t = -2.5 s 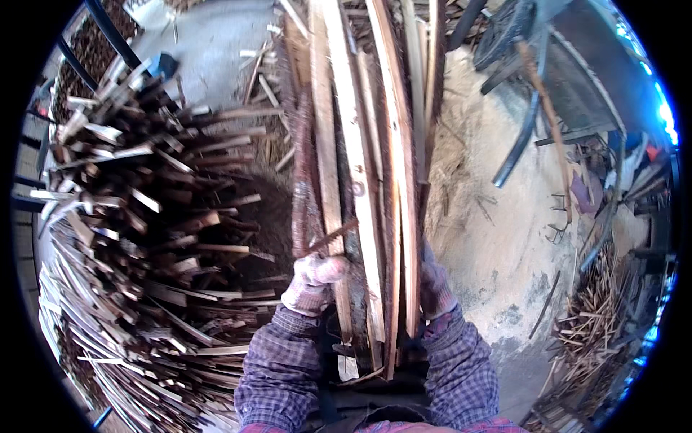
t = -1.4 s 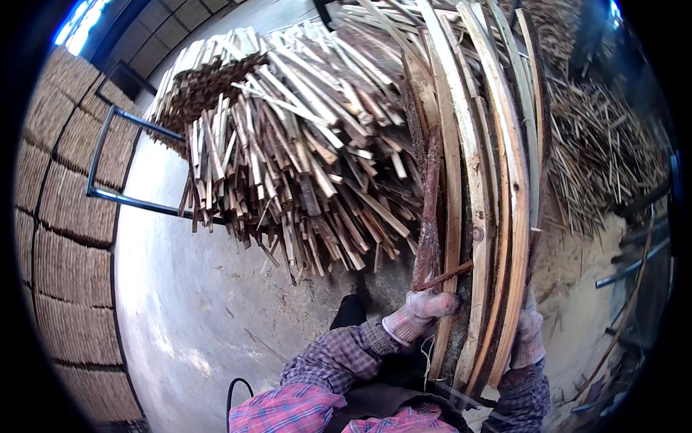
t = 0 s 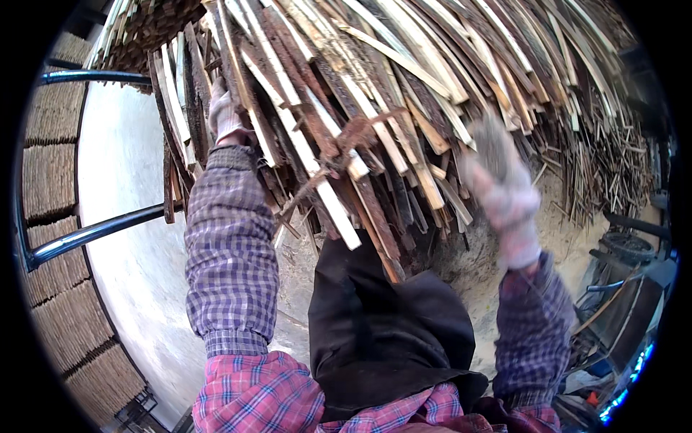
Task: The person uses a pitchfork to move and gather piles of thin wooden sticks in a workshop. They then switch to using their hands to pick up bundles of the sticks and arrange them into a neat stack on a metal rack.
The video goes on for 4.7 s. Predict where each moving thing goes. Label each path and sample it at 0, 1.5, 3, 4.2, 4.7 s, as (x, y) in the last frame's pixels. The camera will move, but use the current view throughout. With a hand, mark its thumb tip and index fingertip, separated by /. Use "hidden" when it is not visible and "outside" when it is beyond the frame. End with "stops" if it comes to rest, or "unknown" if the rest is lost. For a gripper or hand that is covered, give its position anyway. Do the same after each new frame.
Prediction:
large bundle of long wooden strips: (308, 119) (288, 62) (288, 62) hidden hidden
small bunch of pale thin sticks: hidden (533, 189) (533, 189) (543, 181) (542, 144)
left hand: (232, 86)/(235, 80) (327, 212)/(350, 193) (577, 227)/(574, 212) (545, 194)/(543, 191) (549, 149)/(540, 130)
right hand: (496, 179)/(488, 128) (507, 325)/(513, 318) (565, 276)/(561, 280) (563, 189)/(574, 175) (558, 192)/(570, 180)

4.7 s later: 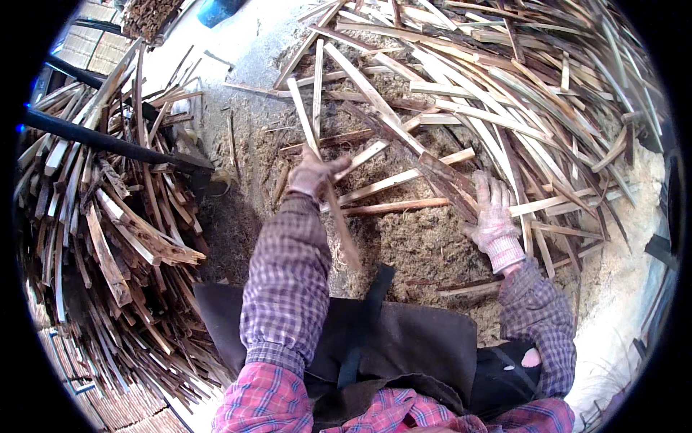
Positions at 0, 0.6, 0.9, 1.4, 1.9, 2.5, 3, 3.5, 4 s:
small bunch of pale thin sticks: (322, 173) (355, 189) (347, 198) (313, 223) (311, 230) (339, 232) (359, 221) (343, 237) (360, 231)
bunch of bark-edged wooden strips: (411, 146) (432, 160) (436, 162) (492, 127) (589, 155) (664, 264) (654, 170) (576, 110) (558, 143)
left hand: (348, 168)/(302, 151) (378, 212)/(332, 171) (360, 209)/(327, 167) (317, 224)/(322, 221) (331, 244)/(293, 213) (343, 242)/(353, 237) (368, 236)/(377, 234) (358, 253)/(360, 254) (380, 240)/(376, 241)
right hand: (464, 228)/(482, 172) (478, 212)/(490, 168) (492, 215)/(502, 178) (502, 175)/(527, 138) (550, 177)/(569, 149) unknown

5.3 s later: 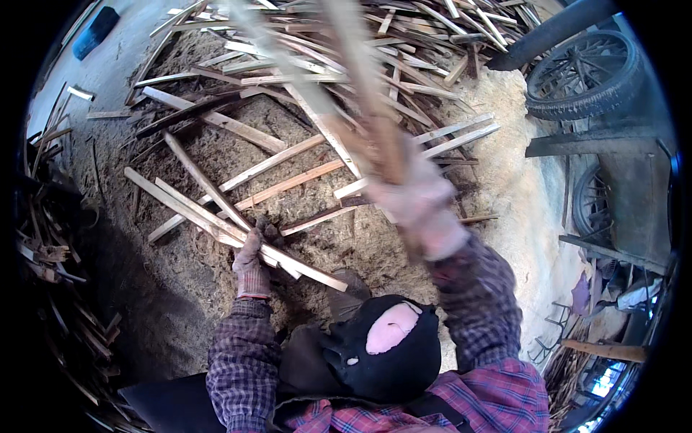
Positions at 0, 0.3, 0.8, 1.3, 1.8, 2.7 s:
small bunch of pale thin sticks: (232, 231) (218, 215) (232, 223) (230, 226) (233, 227) (246, 213)
bunch of bark-edged wooden strips: (362, 103) (236, 206) (273, 223) (272, 227) (274, 225) (273, 205)
handful of short pale slats: (438, 144) (438, 144) (421, 159) (416, 224) (481, 208) hidden
left hand: (252, 232)/(260, 221) (225, 220)/(237, 211) (239, 211)/(244, 209) (233, 214)/(238, 210) (238, 210)/(245, 205) (260, 199)/(255, 199)
right hand: (368, 175)/(380, 133) (259, 249)/(268, 200) (442, 159)/(451, 115) (448, 209)/(452, 187) (490, 251)/(495, 239) (376, 74)/(385, 59)

